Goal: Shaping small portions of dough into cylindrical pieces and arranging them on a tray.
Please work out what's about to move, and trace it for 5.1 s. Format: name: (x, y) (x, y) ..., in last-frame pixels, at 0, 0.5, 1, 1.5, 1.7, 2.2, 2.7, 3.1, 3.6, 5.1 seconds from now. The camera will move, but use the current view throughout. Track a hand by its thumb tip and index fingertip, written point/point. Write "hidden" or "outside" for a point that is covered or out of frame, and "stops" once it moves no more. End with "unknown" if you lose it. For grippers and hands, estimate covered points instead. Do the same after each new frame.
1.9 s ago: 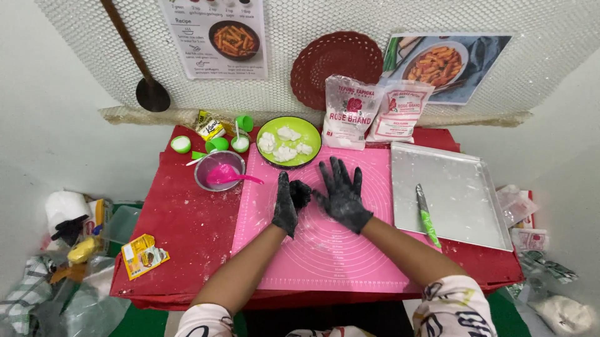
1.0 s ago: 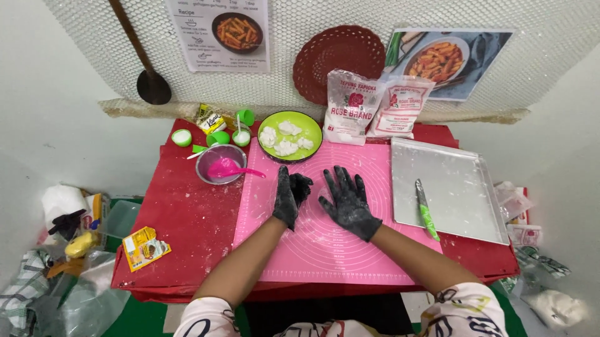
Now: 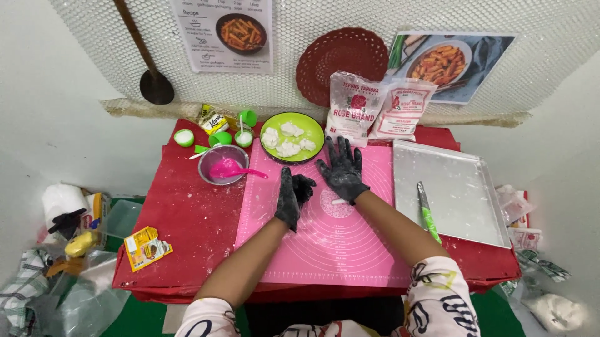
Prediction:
white dough cylinder: (339, 201) (339, 200) (338, 199) (338, 197) (340, 204) (345, 220) hidden hidden hidden hidden
right hand: (315, 163)/(326, 141) (321, 208)/(324, 178) (320, 200)/(324, 172) (318, 157)/(329, 135) (318, 171)/(326, 148) (341, 207)/(343, 182) (317, 186)/(324, 159) (314, 164)/(324, 141) (326, 210)/(331, 181) (319, 192)/(325, 167)

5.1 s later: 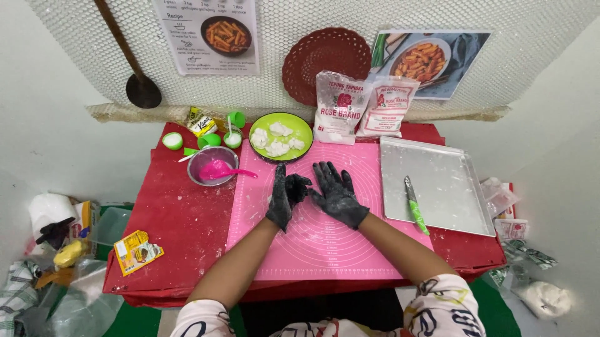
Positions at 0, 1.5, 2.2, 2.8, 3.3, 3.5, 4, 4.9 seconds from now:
white dough cylinder: hidden (338, 208) (338, 208) (338, 208) (337, 209) (337, 209) (336, 207) (390, 143)
left hand: (284, 172)/(306, 177) (320, 189)/(317, 199) (316, 207)/(316, 199) (311, 206)/(316, 195) (318, 190)/(315, 196) stops
right hand: (309, 190)/(314, 166) (372, 191)/(379, 176) (368, 201)/(371, 181) (356, 201)/(354, 183) (344, 215)/(337, 201) (343, 209)/(339, 199) (340, 205)/(338, 197) (389, 144)/(386, 136)

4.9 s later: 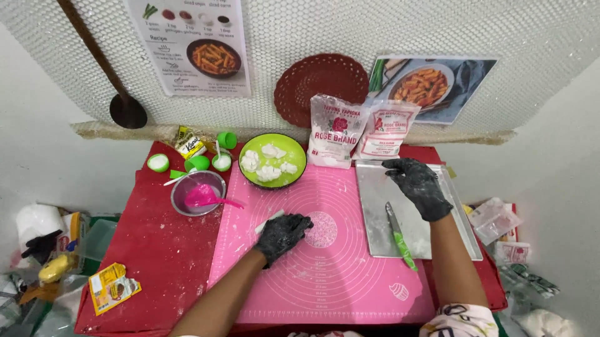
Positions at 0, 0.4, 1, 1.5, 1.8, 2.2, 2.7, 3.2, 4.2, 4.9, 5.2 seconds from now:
white dough cylinder: (389, 170) (369, 159) (367, 161) (371, 167) stops
left hand: (313, 221)/(307, 227) (311, 219)/(305, 228) (310, 220)/(305, 229) (302, 232)/(305, 222) (307, 223)/(306, 227) (302, 230)/(305, 221) (309, 223)/(303, 227) (305, 229)/(301, 225) (309, 228)/(303, 227) (312, 220)/(305, 229) (304, 226)/(310, 224)
right hand: (387, 172)/(385, 163) (375, 155)/(372, 148) (372, 157)/(369, 151) (376, 161)/(375, 157) (377, 164)/(376, 160) (383, 167)/(378, 161) (383, 167)/(380, 162) (389, 164)/(384, 161) (385, 167)/(383, 163) (403, 222)/(405, 212) (387, 242)/(407, 226)

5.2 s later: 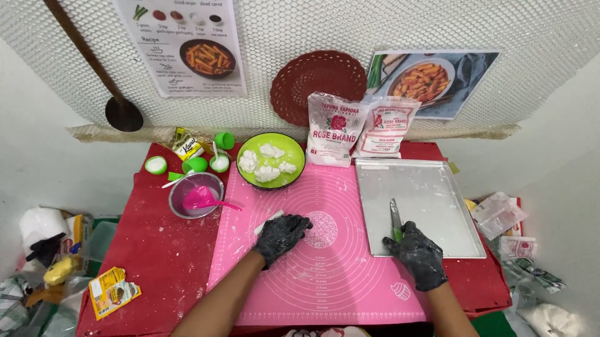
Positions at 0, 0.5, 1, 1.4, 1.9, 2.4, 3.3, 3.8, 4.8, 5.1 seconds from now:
green-handled knife: (397, 230) (427, 213) (405, 216) (401, 217) (370, 192) (298, 158) (321, 161) (417, 177) (381, 185) (379, 188)
right hand: (386, 242)/(407, 225) (425, 218)/(433, 211) (403, 219)/(407, 211) (404, 222)/(405, 215) (360, 196)/(363, 190) (287, 166)/(291, 162) (316, 167)/(316, 153) (412, 179)/(414, 181) (375, 194)/(383, 185) (373, 197)/(379, 183)

